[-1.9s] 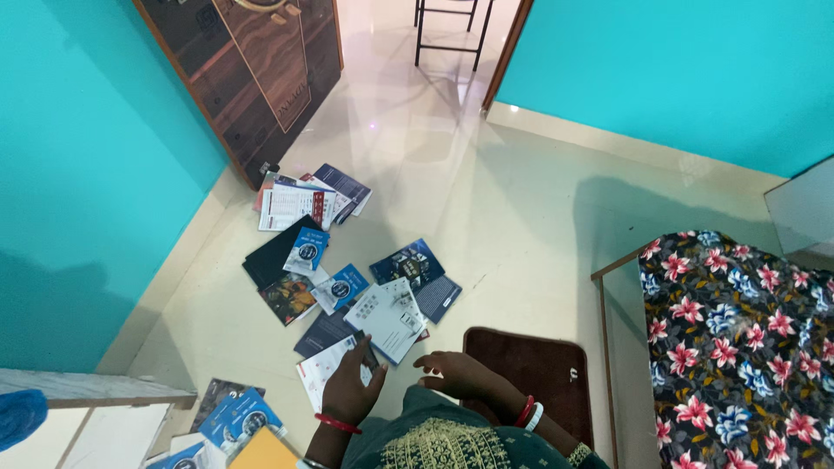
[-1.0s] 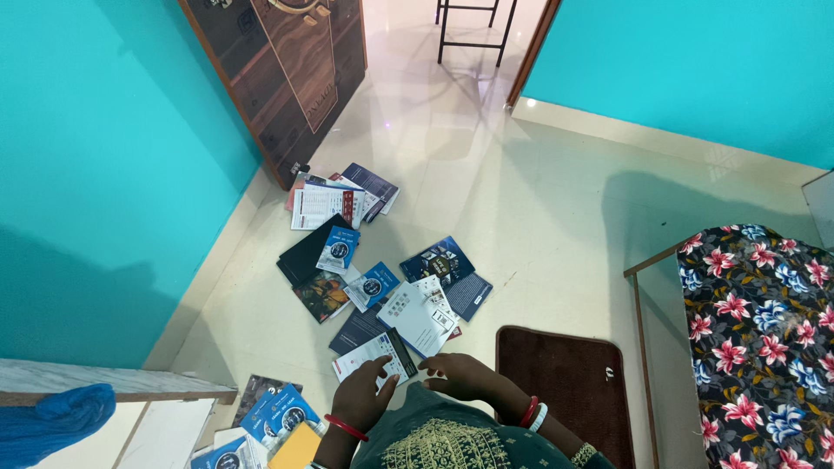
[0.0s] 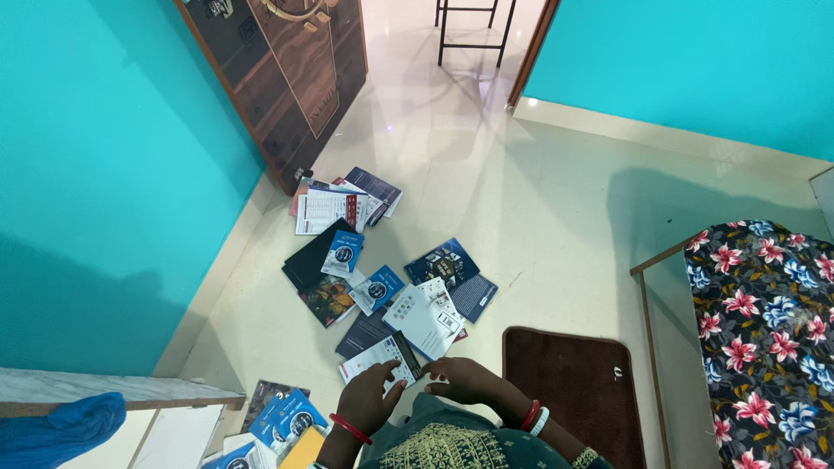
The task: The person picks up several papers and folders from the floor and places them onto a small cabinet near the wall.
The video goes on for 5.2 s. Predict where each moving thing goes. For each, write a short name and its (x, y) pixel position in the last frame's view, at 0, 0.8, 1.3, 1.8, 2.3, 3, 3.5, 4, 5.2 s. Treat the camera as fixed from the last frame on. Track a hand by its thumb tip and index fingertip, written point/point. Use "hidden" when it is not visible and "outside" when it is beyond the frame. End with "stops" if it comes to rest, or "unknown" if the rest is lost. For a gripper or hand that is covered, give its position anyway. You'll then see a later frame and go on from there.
left hand: (404, 383)/(400, 363) (414, 392)/(407, 372) (468, 385)/(459, 363) (529, 381)/(515, 362) (537, 377)/(519, 358) (533, 378)/(515, 361) (486, 376)/(471, 357) (433, 369)/(420, 353) (413, 368)/(405, 354)
right hand: (428, 392)/(425, 375) (436, 397)/(432, 379) (488, 383)/(480, 367) (553, 376)/(541, 361) (565, 373)/(551, 358) (554, 362)/(541, 349) (510, 361)/(500, 347) (456, 359)/(451, 345) (436, 367)/(434, 354)

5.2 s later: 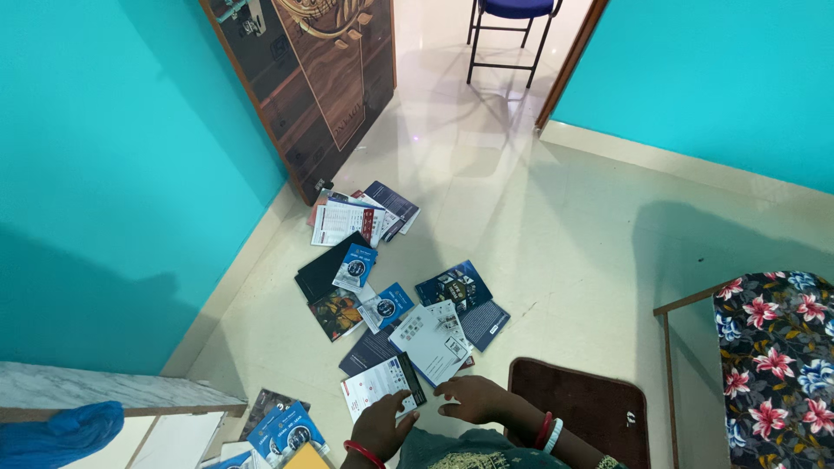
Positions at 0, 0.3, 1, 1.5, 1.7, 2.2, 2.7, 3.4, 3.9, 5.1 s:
stack of white brochures: (380, 386) (380, 386) (380, 386) (380, 386) (380, 386) (380, 386) (380, 386) (380, 386) (380, 386) (408, 349)
left hand: (416, 411)/(409, 393) (410, 409)/(403, 391) (426, 394)/(412, 379) (471, 421)/(448, 412) (473, 429)/(451, 420) outside (415, 457)/(395, 439) (455, 410)/(438, 398) (412, 423)/(406, 422) (406, 370)/(403, 367)
right hand: (440, 413)/(439, 396) (439, 416)/(436, 399) (467, 395)/(457, 381) (470, 365)/(453, 354) (457, 377)/(440, 365) (434, 438)/(422, 422) (426, 407)/(415, 391) (449, 342)/(443, 333) (410, 335)/(409, 336) (445, 343)/(443, 337)

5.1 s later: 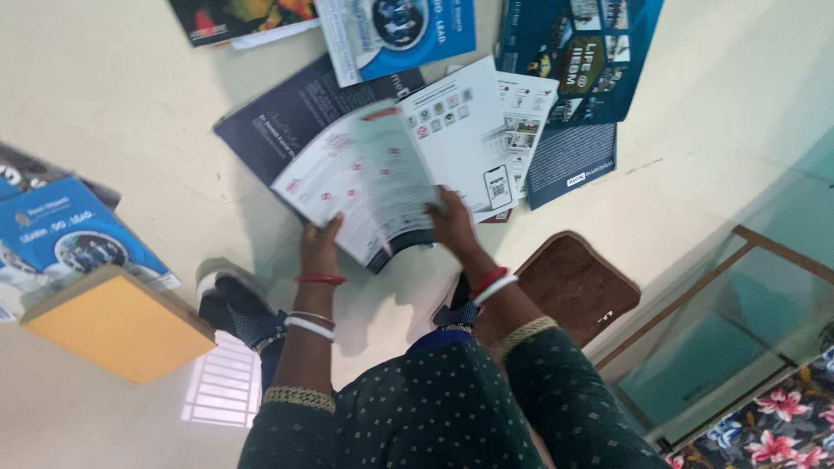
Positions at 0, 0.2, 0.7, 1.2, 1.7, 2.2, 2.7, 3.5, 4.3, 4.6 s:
stack of white brochures: (361, 182) (440, 174) (451, 158) (436, 189) (415, 244) (357, 315) hidden hidden hidden hidden
left hand: (340, 217)/(335, 204) (390, 210)/(387, 202) (411, 181)/(392, 160) (395, 202)/(376, 193) (379, 220)/(356, 190) (313, 330)/(299, 316) unknown
right hand: (428, 206)/(431, 193) (490, 196)/(501, 179) (472, 195)/(487, 185) (458, 223)/(462, 209) (449, 223)/(452, 212) (420, 323)/(428, 298) unknown

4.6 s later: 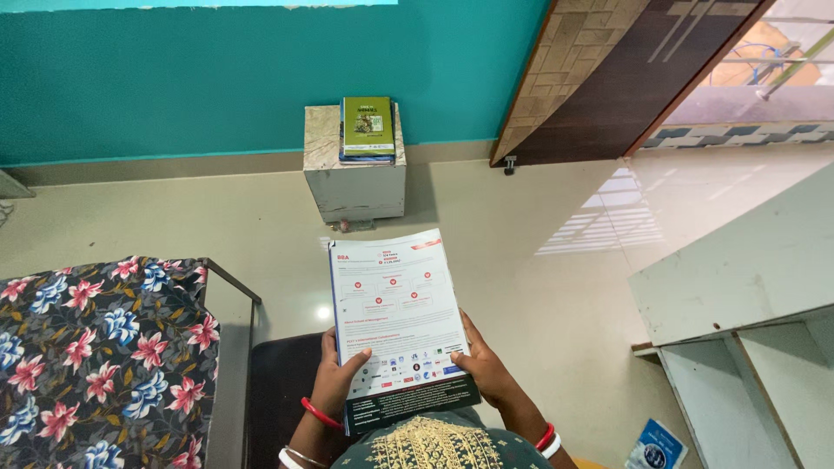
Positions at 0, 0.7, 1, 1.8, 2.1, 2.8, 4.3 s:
stack of white brochures: (401, 328) (414, 220) (394, 199) (347, 165) (350, 162) (350, 163) (363, 158)
left hand: (369, 352)/(350, 328) (382, 244)/(375, 245) (365, 231)/(358, 222) (325, 188)/(320, 180) (329, 185)/(324, 179) (330, 191)/(323, 189) (343, 197)/(339, 200)
right hand: (452, 356)/(456, 311) (455, 229)/(450, 203) (430, 209)/(430, 188) (373, 185)/(381, 175) (376, 181)/(376, 177) (381, 188)/(374, 184) (398, 187)/(396, 185)

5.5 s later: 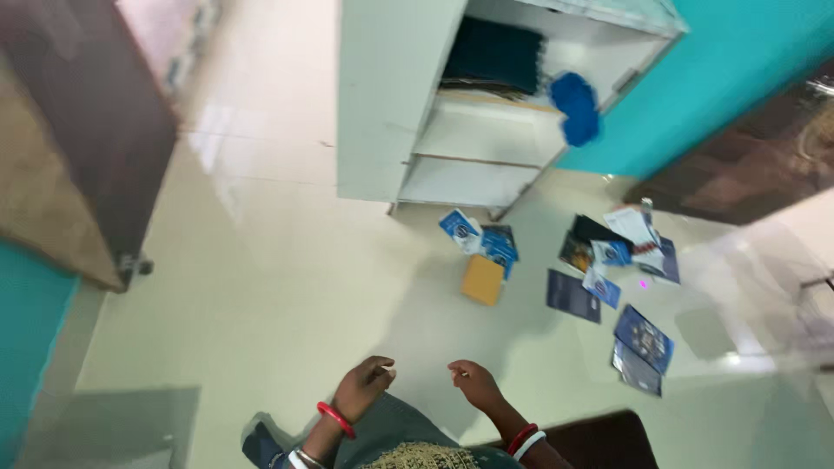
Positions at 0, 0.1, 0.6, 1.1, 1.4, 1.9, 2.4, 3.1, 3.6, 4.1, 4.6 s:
stack of dark blue LIFE @ IIEBM brochures: (642, 341) (642, 341) (642, 341) (642, 341) (642, 341) (642, 341) (642, 341) (642, 341) (642, 341) (642, 341) (680, 336)
left hand: (390, 372)/(389, 363) (413, 368)/(412, 356) (515, 359)/(515, 349) (551, 296)/(550, 291) (604, 330)/(604, 328) (717, 368)/(706, 364) (716, 342)/(706, 338) (807, 323)/(793, 321) (775, 375)/(758, 371) (693, 380)/(690, 385) (662, 374)/(653, 373)
right hand: (449, 369)/(447, 363) (491, 377)/(488, 369) (550, 402)/(547, 395) (599, 342)/(596, 339) (610, 397)/(608, 392) (735, 402)/(726, 397) (758, 395)/(743, 390) (827, 376)/(816, 371) (825, 397)/(814, 395) (739, 380)/(735, 381) (718, 366)/(719, 366)

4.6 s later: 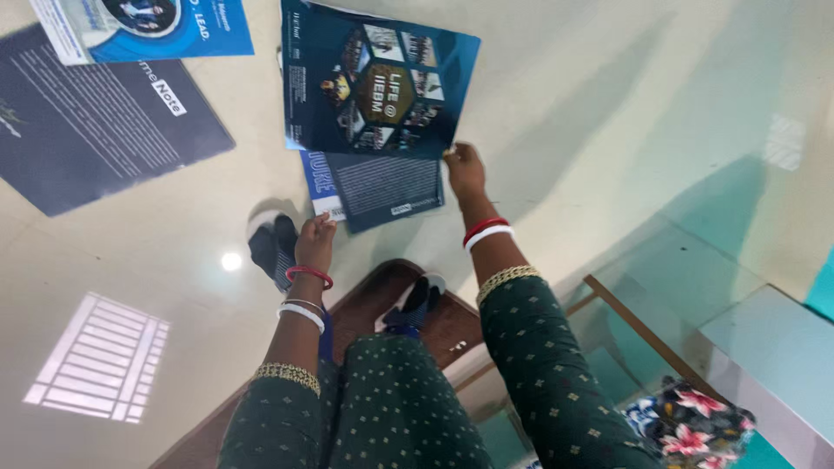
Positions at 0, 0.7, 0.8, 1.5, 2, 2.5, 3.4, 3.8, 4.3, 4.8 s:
stack of dark blue LIFE @ IIEBM brochures: (378, 89) (385, 172) (382, 170) (365, 179) (392, 187) (365, 221) hidden hidden hidden outside
left hand: (332, 222)/(325, 216) (333, 216)/(310, 203) (337, 217)/(307, 200) (346, 206)/(319, 192) (338, 205)/(317, 183) (325, 233)/(313, 224) unknown
right hand: (445, 147)/(454, 139) (431, 232)/(441, 219) (434, 227)/(467, 210) (419, 189)/(430, 172) (438, 200)/(441, 182) (420, 235)/(422, 224) unknown

